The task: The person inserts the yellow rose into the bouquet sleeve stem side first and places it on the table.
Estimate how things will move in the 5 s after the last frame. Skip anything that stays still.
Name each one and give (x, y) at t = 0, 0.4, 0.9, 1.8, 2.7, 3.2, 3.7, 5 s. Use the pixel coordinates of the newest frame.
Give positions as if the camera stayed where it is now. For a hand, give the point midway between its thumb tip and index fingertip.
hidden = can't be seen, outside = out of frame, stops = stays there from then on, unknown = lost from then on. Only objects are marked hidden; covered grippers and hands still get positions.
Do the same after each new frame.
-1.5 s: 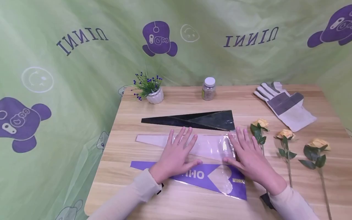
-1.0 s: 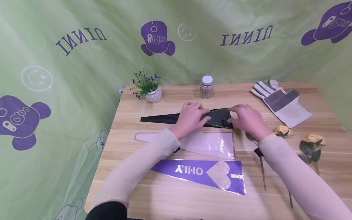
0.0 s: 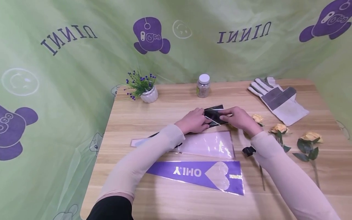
black bouquet sleeve: (190, 124) (183, 115) stops
yellow rose: (259, 131) (259, 131) (259, 131) (259, 131) (259, 131) (255, 136) (248, 126) (258, 102)
left hand: (211, 125) (211, 122) (212, 124) (217, 119) (215, 114) (215, 114) (215, 114) (218, 115)

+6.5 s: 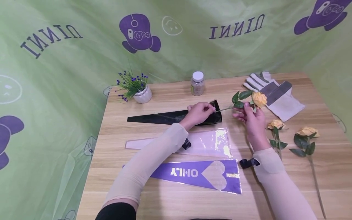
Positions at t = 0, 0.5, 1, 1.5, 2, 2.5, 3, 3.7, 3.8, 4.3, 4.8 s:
yellow rose: (234, 107) (230, 109) (228, 108) (223, 109) (220, 110) (219, 110) (218, 113) stops
right hand: (247, 103) (242, 105) (241, 105) (237, 106) (233, 108) (239, 104) (233, 109) (232, 109) (233, 108) (234, 109) (230, 110)

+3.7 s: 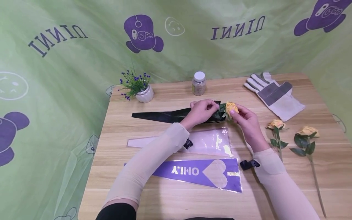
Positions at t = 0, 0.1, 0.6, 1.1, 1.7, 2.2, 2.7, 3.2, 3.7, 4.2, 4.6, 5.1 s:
pale pink bouquet sleeve: (192, 141) (192, 141) (192, 141) (192, 141) (192, 141) (192, 141) (192, 141) (192, 141) (192, 141) (184, 137) (183, 132) (179, 132)
yellow rose: (218, 112) (218, 112) (218, 112) (218, 113) (221, 112) (212, 112) (204, 112) (197, 112) (195, 110) stops
left hand: (219, 107) (219, 106) (220, 106) (222, 106) (225, 107) (224, 105) (217, 102) (209, 119) (207, 115) (208, 147) stops
right hand: (233, 108) (234, 108) (235, 108) (231, 109) (230, 111) (226, 113) (221, 112) (223, 117) (225, 118) (226, 140) (225, 133) (224, 126)

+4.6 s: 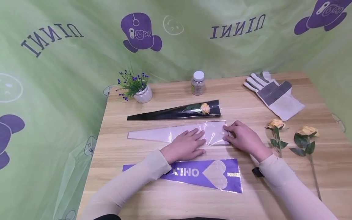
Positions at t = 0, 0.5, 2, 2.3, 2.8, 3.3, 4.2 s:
left hand: (206, 147) (207, 147) (218, 145) (218, 145) (219, 133) stops
right hand: (225, 133) (224, 126) (229, 129) (223, 131) (224, 132) (225, 131) (278, 141)

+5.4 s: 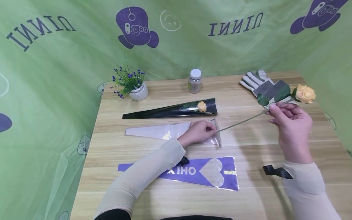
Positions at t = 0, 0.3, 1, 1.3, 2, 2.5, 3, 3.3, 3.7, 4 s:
yellow rose: (265, 111) (266, 113) (258, 114) (260, 114) (257, 118) (255, 120) (245, 123) (244, 123) (241, 124) (238, 125)
left hand: (218, 133) (218, 133) (221, 133) (220, 133) (220, 132) (221, 131) (223, 130) stops
right hand: (276, 107) (278, 108) (274, 109) (276, 110) (270, 116) (266, 118) (259, 121) (257, 120) (252, 122) (249, 123)

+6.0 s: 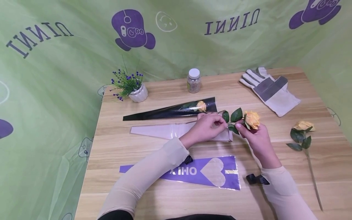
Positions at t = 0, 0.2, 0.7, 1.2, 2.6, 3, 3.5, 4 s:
yellow rose: (229, 124) (229, 124) (226, 124) (224, 125) (213, 129) (198, 127) (190, 127) (189, 127)
left hand: (228, 126) (228, 126) (227, 127) (226, 127) (228, 127) (231, 128) (224, 128) (212, 137)
right hand: (238, 124) (237, 125) (245, 122) (244, 123) (235, 127) (228, 133) (224, 135) (223, 136)

